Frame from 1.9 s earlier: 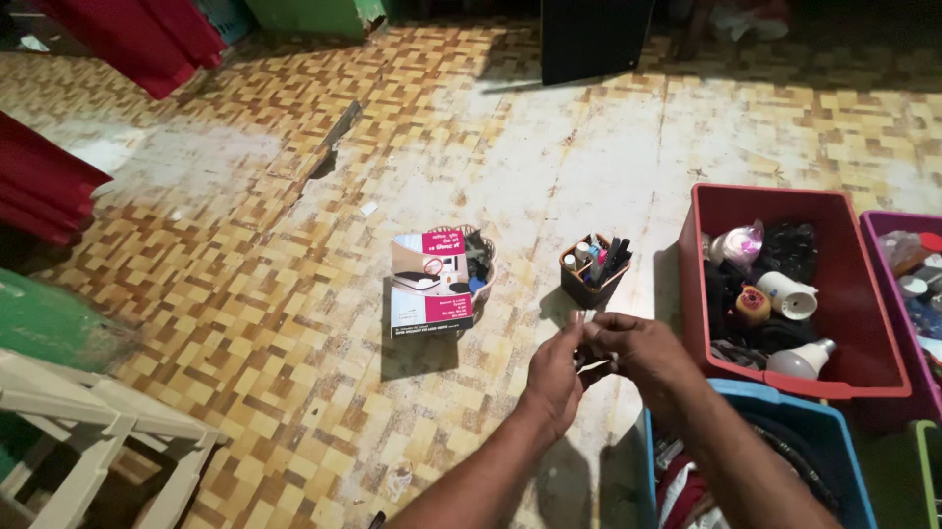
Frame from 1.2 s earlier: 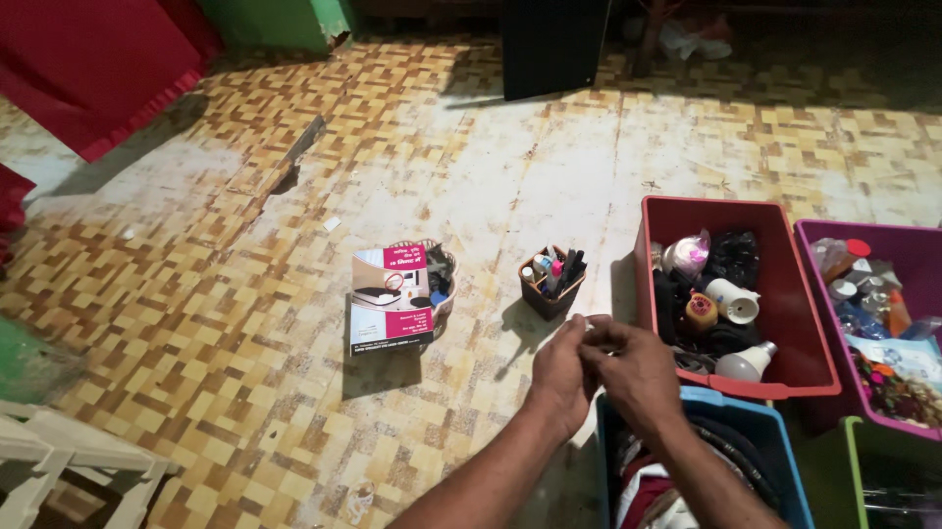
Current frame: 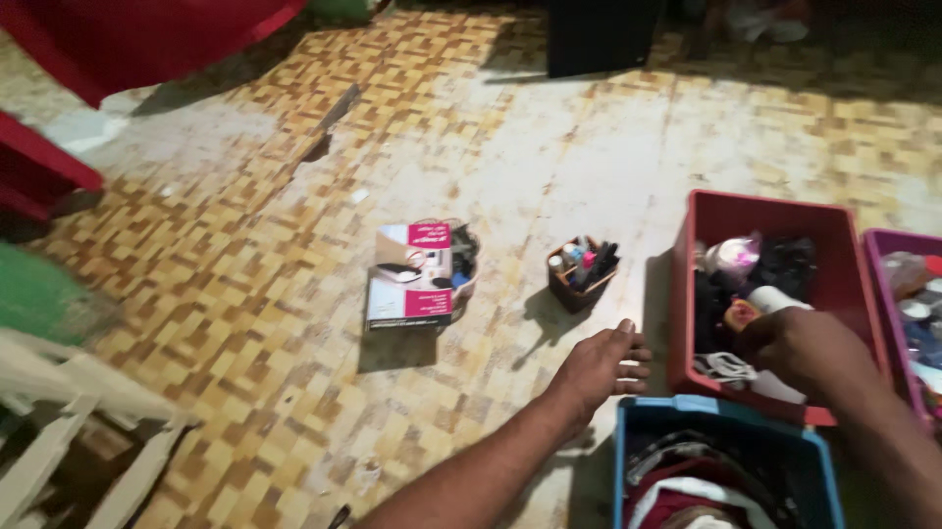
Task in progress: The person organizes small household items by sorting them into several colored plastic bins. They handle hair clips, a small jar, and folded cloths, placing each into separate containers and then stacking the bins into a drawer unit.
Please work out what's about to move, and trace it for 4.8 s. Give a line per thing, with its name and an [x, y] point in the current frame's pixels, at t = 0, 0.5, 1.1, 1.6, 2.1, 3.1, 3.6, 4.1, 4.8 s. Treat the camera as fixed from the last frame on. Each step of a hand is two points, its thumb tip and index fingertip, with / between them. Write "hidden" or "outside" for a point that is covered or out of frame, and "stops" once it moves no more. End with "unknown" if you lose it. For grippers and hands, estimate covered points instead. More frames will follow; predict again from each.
curved black hair clip: hidden hidden hidden hidden [261, 528] [261, 528] [261, 528] [272, 524] [334, 497]
slim black hair clip: hidden hidden [328, 494] [328, 494] [328, 494] [328, 494] [328, 494] [334, 497] [350, 495]
small metal ring trinket: hidden hidden [303, 522] [303, 522] [303, 522] [303, 522] [303, 522] [347, 505] [412, 479]
left hand: [628, 323]/[644, 344] [496, 343]/[499, 350] [386, 366]/[391, 370] [393, 370]/[392, 360] [342, 362]/[344, 344] outside outside outside/[245, 521] outside/[343, 494]
right hand: [754, 360]/[741, 347] [486, 382]/[487, 370] [394, 408]/[387, 384] [393, 395]/[392, 373] [353, 387]/[346, 358] outside/[167, 526] outside outside [432, 519]/[418, 487]

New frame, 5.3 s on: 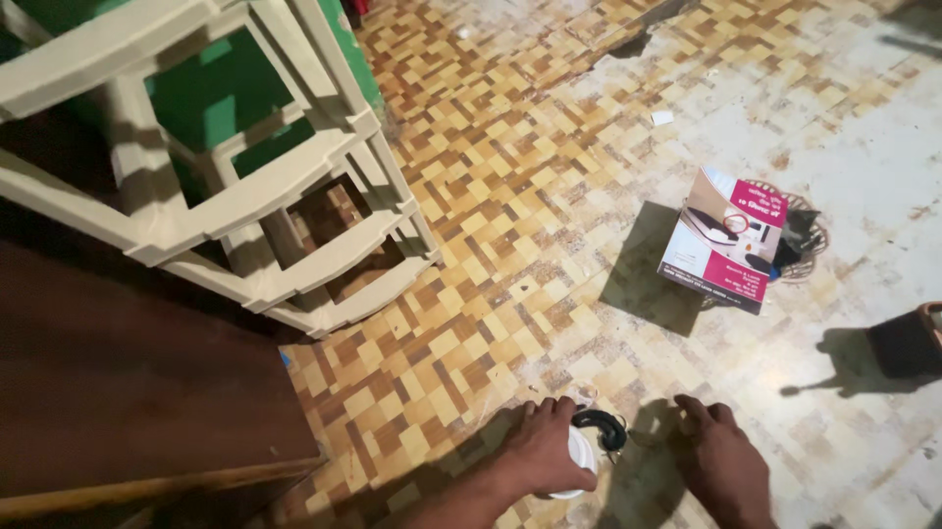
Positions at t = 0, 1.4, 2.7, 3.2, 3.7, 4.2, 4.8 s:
small white jar with green label: [568, 461] [525, 446] stops
small gold hair clip: hidden [626, 397] [645, 380] [637, 372] [632, 359] [642, 377] [648, 374]
left hand: [593, 481]/[571, 409] [612, 399]/[619, 394] [650, 359]/[639, 370] [635, 360]/[625, 366] [633, 336]/[627, 339] [652, 365]/[644, 367] [650, 360]/[650, 363]
right hand: [674, 435]/[680, 399] [643, 414]/[632, 403] [664, 398]/[650, 388] [648, 410]/[639, 385] [663, 391]/[639, 389] [671, 393]/[670, 397] [675, 390]/[664, 401]

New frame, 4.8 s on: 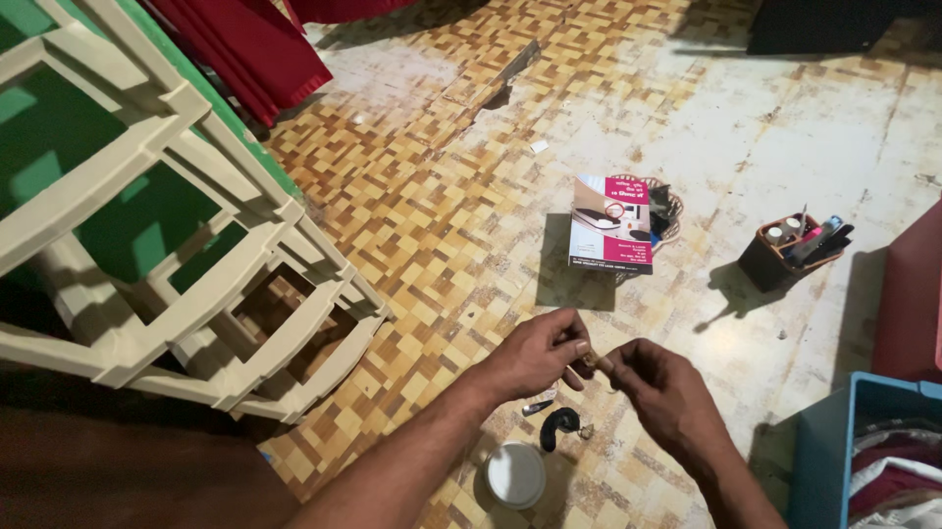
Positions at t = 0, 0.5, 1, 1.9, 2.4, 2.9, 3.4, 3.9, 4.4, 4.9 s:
small gold hair clip: [590, 359] [597, 360] [663, 339] [920, 382] outside hidden hidden hidden hidden hidden
left hand: [584, 344]/[585, 347] [592, 341]/[590, 347] [646, 319]/[644, 326] [912, 364]/[886, 363] outside outside outside outside outside [780, 297]/[779, 296]
right hand: [611, 362]/[608, 375] [611, 348]/[611, 360] [691, 357]/[685, 347] [925, 366]/[869, 373] outside outside outside outside outside [822, 292]/[806, 285]

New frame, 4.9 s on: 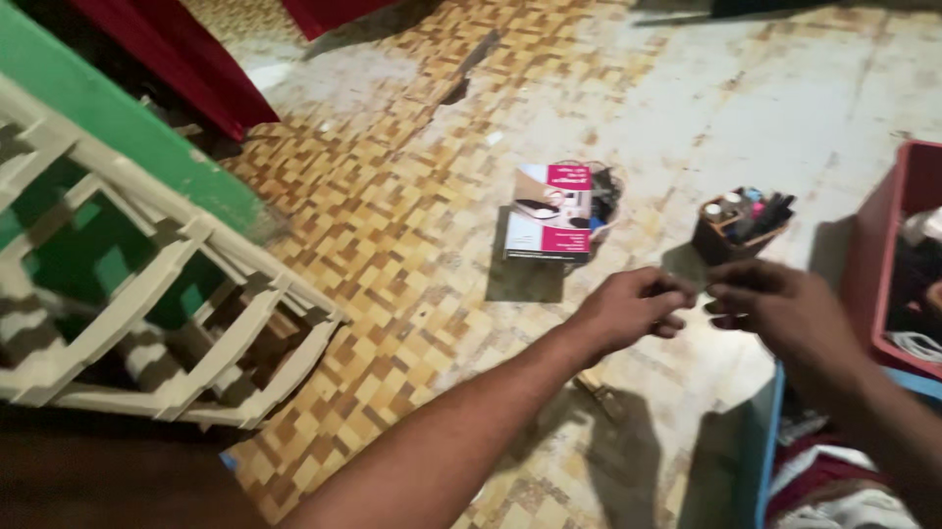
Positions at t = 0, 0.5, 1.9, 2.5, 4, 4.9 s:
bundle of wooden sticks: [598, 394] hidden [815, 387] outside outside outside
left hand: [683, 294]/[690, 292] [524, 357]/[526, 351] [778, 356]/[778, 354] [900, 413]/[899, 394] outside outside
right hand: [719, 288]/[711, 280] [572, 379]/[589, 360] [846, 431]/[853, 403] outside outside outside

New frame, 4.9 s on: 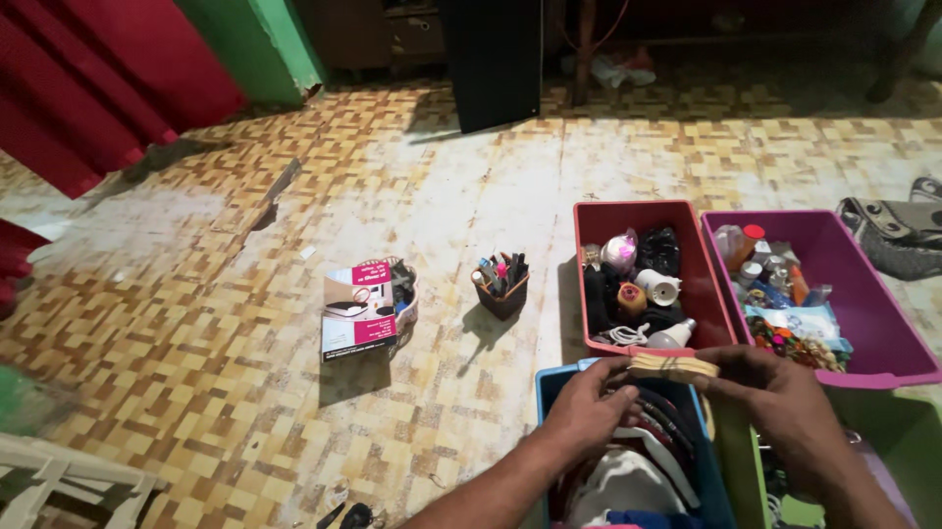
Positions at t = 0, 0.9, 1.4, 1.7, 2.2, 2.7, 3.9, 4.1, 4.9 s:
bundle of wooden sticks: [671, 366] [642, 307] [675, 247] [690, 200] [674, 189] [682, 222] [668, 236] stops
left hand: [633, 391]/[633, 364] [606, 290]/[604, 265] [665, 165]/[661, 152] [693, 128]/[683, 134] [666, 132]/[661, 142] [667, 171]/[659, 172] [672, 157]/[666, 163] [650, 149]/[638, 155] [323, 423]/[320, 418]
right hand: [701, 380]/[697, 366] [654, 303]/[669, 298] [720, 210]/[727, 205] [725, 142]/[723, 155] [685, 166]/[701, 172] [681, 195]/[699, 192] [679, 154]/[682, 154] [655, 155]/[655, 155] [352, 457]/[366, 427]

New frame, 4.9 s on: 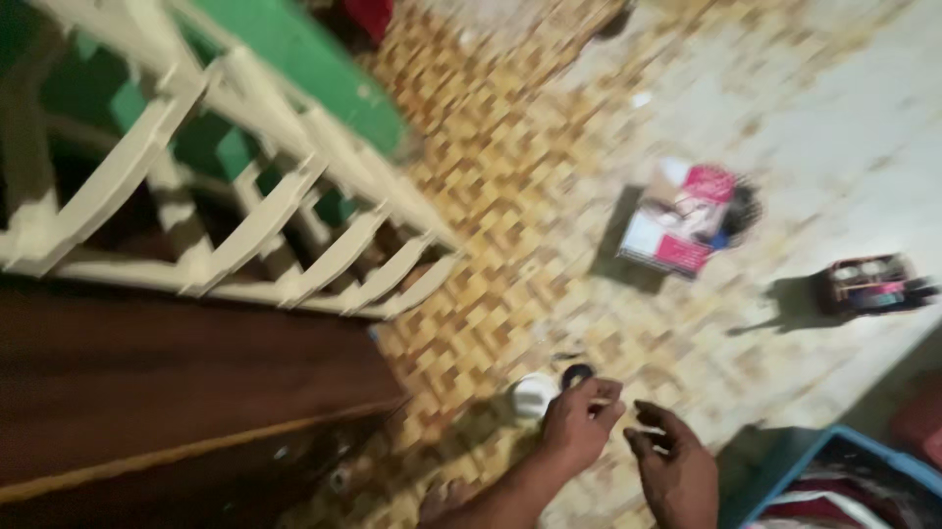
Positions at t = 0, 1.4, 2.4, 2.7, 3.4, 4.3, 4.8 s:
small white jar with green label: [534, 395] [509, 394] [542, 399] [552, 392] [698, 515] outside outside
left hand: [621, 404]/[617, 388] [502, 389]/[507, 376] [528, 370]/[560, 384] [550, 359]/[588, 380] [698, 454]/[726, 491] outside outside
right hand: [630, 435]/[642, 410] [527, 410]/[528, 394] [541, 372]/[584, 358] [530, 406]/[579, 374] outside/[755, 505] outside outside

